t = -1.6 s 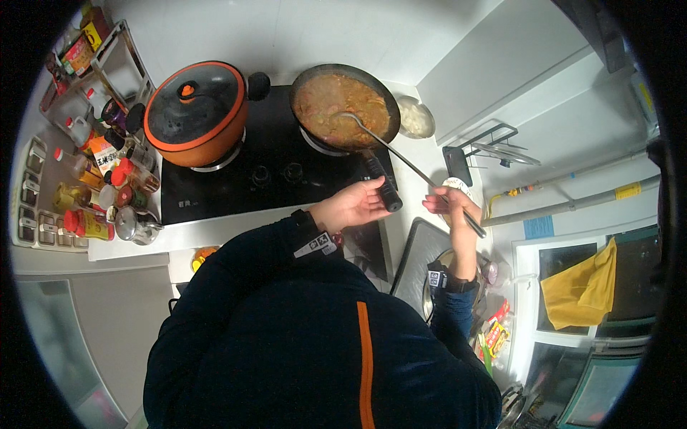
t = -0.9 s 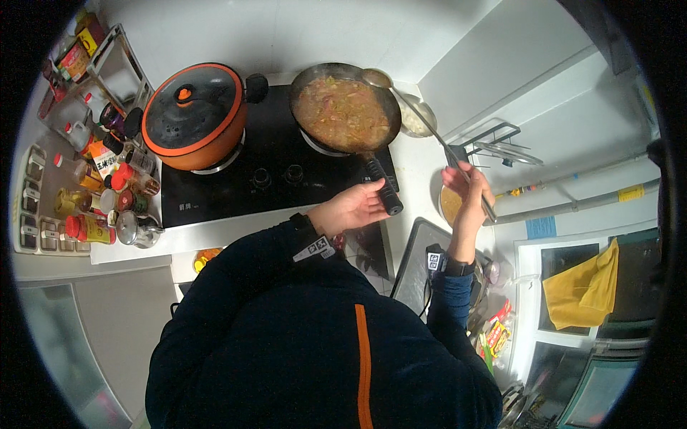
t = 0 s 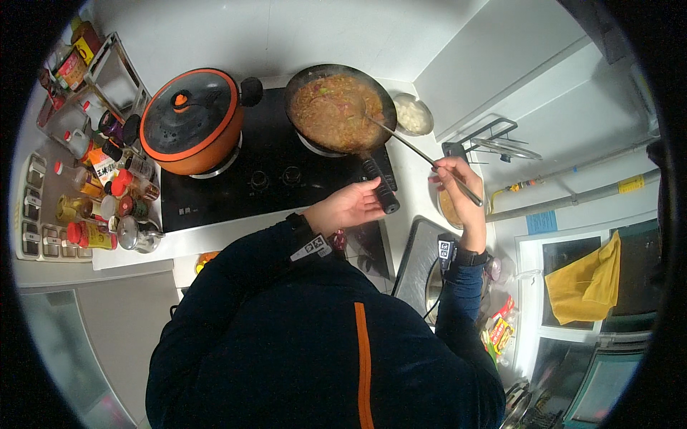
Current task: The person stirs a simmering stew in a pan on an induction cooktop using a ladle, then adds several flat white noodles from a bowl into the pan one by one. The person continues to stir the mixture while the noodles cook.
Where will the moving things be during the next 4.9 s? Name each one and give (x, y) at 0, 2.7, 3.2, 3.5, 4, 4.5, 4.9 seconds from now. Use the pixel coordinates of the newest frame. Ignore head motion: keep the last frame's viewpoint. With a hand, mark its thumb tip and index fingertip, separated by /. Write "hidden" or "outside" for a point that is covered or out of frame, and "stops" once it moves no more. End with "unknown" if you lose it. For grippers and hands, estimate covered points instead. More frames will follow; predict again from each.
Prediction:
long steel ladle: (413, 148) hidden hidden hidden (401, 269) (420, 117) (426, 120)
left hand: (377, 179)/(388, 189) (210, 230)/(214, 221) (213, 229)/(216, 220) (211, 229)/(215, 220) (210, 226)/(213, 216) (214, 222)/(220, 217) (226, 213)/(230, 203)

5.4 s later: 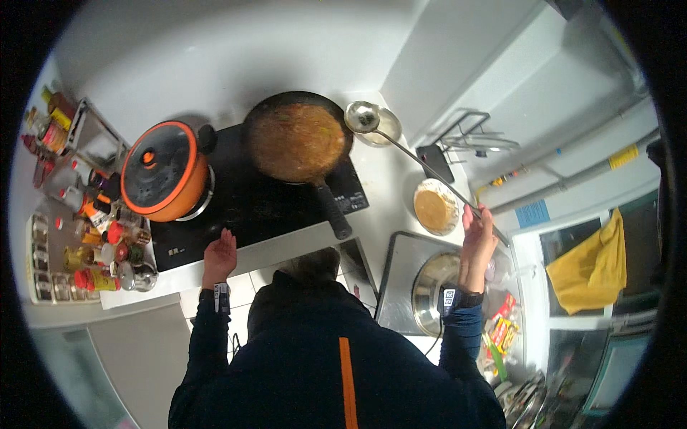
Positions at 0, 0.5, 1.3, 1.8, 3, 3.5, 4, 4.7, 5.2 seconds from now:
long steel ladle: (416, 160) (430, 213) (396, 202) (399, 209) (412, 243) stops
steel bowl of white dough pieces: (380, 127) (380, 127) (380, 127) (380, 127) (375, 126) (375, 127) (375, 127) (384, 129) (398, 171)
left hand: (220, 241)/(223, 232) (236, 218)/(243, 207) (255, 211)/(261, 202) (237, 222)/(241, 212) (221, 230)/(229, 224) (230, 228)/(237, 221) (233, 236)/(240, 229) (237, 239)/(246, 232) (327, 245)/(335, 245)
right hand: (487, 214)/(480, 206) (462, 266)/(458, 257) (418, 266)/(411, 258) (418, 274)/(413, 266) (371, 140)/(379, 136) (382, 139)/(389, 138) (389, 144)/(384, 144) (404, 145)/(401, 149) (420, 189)/(416, 191)

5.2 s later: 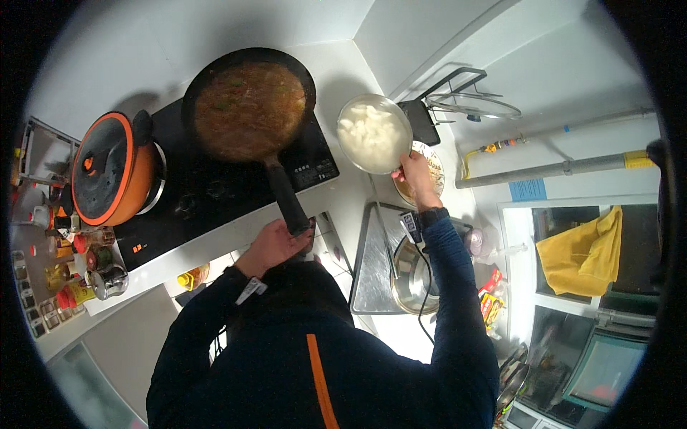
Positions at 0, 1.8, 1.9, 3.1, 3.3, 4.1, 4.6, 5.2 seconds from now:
steel bowl of white dough pieces: (374, 133) (371, 171) stops
flat white noodle: hidden hidden hidden (401, 170) (419, 177) (422, 149) (391, 141) (350, 131)
left hand: (292, 225)/(302, 223) (343, 186)/(345, 172) (340, 186)/(343, 173) (387, 135)/(382, 128) (404, 144)/(404, 140) (390, 117)/(387, 115) (352, 108)/(361, 102) (305, 97)/(315, 91)
right hand: (401, 155)/(395, 156) (393, 191)/(395, 192) (393, 191)/(397, 192) (399, 142)/(394, 135) (409, 139)/(401, 130) (415, 127)/(411, 124) (399, 106)/(393, 103) (382, 98)/(378, 94)

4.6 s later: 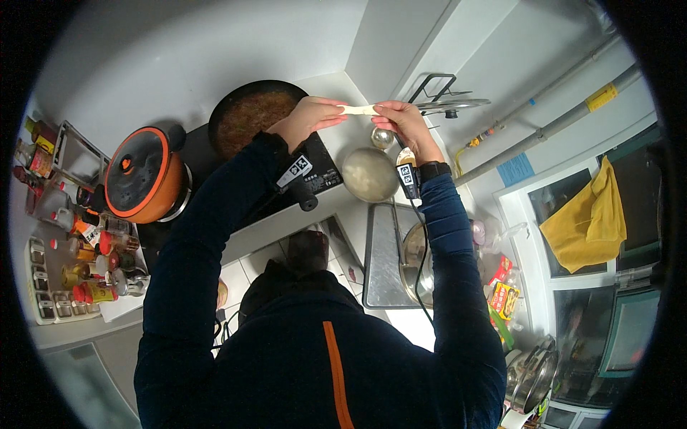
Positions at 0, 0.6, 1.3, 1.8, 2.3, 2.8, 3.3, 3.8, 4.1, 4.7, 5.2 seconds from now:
flat white noodle: (360, 109) (333, 106) (268, 103) (255, 112) (253, 92) (247, 101) (247, 101) (247, 101) hidden hidden hidden
flat white noodle: hidden hidden hidden hidden hidden hidden hidden (383, 177) (361, 137) (258, 85) (253, 78)
left hand: (341, 110)/(348, 107) (305, 104)/(312, 101) (247, 102)/(250, 101) (234, 113)/(232, 117) (232, 93)/(233, 94) (235, 101)/(245, 105) (320, 126)/(328, 132) (301, 128)/(307, 132) (304, 125)/(311, 128) (256, 89)/(264, 89) (239, 80)/(243, 79)
right hand: (379, 108)/(375, 107) (365, 104)/(362, 103) (317, 93)/(317, 92) (299, 102)/(302, 101) (294, 86)/(293, 87) (373, 145)/(373, 146) (373, 183)/(376, 181) (374, 174)/(379, 177) (367, 133)/(359, 131) (264, 84)/(262, 82) (266, 75)/(266, 71)

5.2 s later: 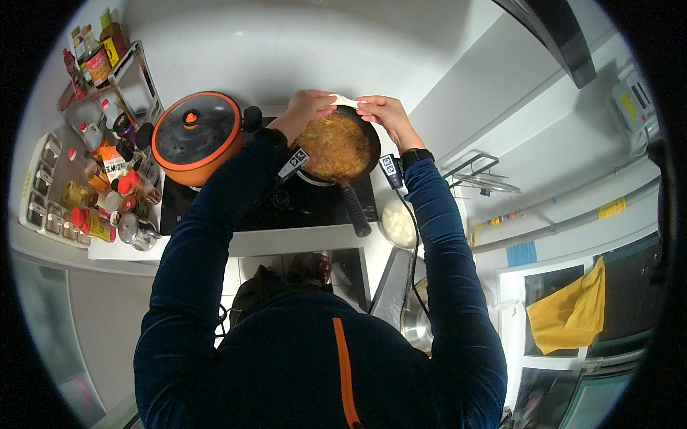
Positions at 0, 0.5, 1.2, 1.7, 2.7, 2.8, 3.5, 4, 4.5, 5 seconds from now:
flat white noodle: (346, 101) (350, 110) (349, 106) (346, 109) (348, 106) (349, 110) (350, 111) (342, 126) (332, 136) (332, 136)
left hand: (335, 97)/(335, 97) (348, 105)/(345, 106) (341, 99)/(340, 99) (344, 105)/(346, 103) (331, 106)/(331, 106) (330, 104)/(332, 104) (316, 97)/(318, 95) (312, 112)/(313, 109) (306, 115)/(307, 113) (309, 110)/(313, 114)
right hand: (360, 104)/(358, 100) (348, 107)/(348, 109) (354, 116)/(354, 114) (353, 109)/(351, 109) (366, 111)/(363, 111) (366, 111)/(362, 111) (381, 115)/(378, 111) (372, 125)/(370, 125) (367, 121)/(372, 135) (408, 204)/(406, 202)

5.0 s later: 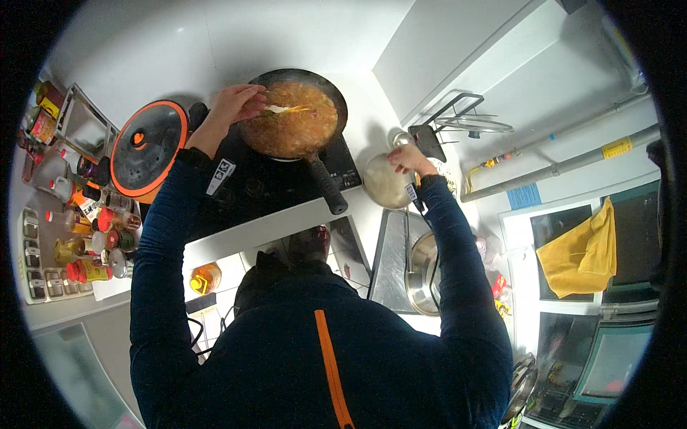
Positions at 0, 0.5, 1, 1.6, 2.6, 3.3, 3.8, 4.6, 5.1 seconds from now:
flat white noodle: hidden hidden (383, 167) (348, 91) (301, 62) (304, 64) (302, 77) (295, 82) (299, 83)
left hand: (256, 88)/(262, 90) (279, 103)/(288, 107) (269, 98)/(276, 102) (333, 94)/(343, 95) (290, 60)/(291, 62) (280, 61)/(287, 58) (286, 73)/(292, 67) (287, 68)/(292, 62) (283, 63)/(291, 59)
right hand: (391, 160)/(389, 158) (368, 177)/(369, 174) (383, 162)/(385, 164) (359, 91)/(355, 81) (316, 56)/(312, 55) (329, 59)/(322, 56) (317, 74)/(316, 73) (310, 98)/(306, 94) (315, 96)/(310, 97)

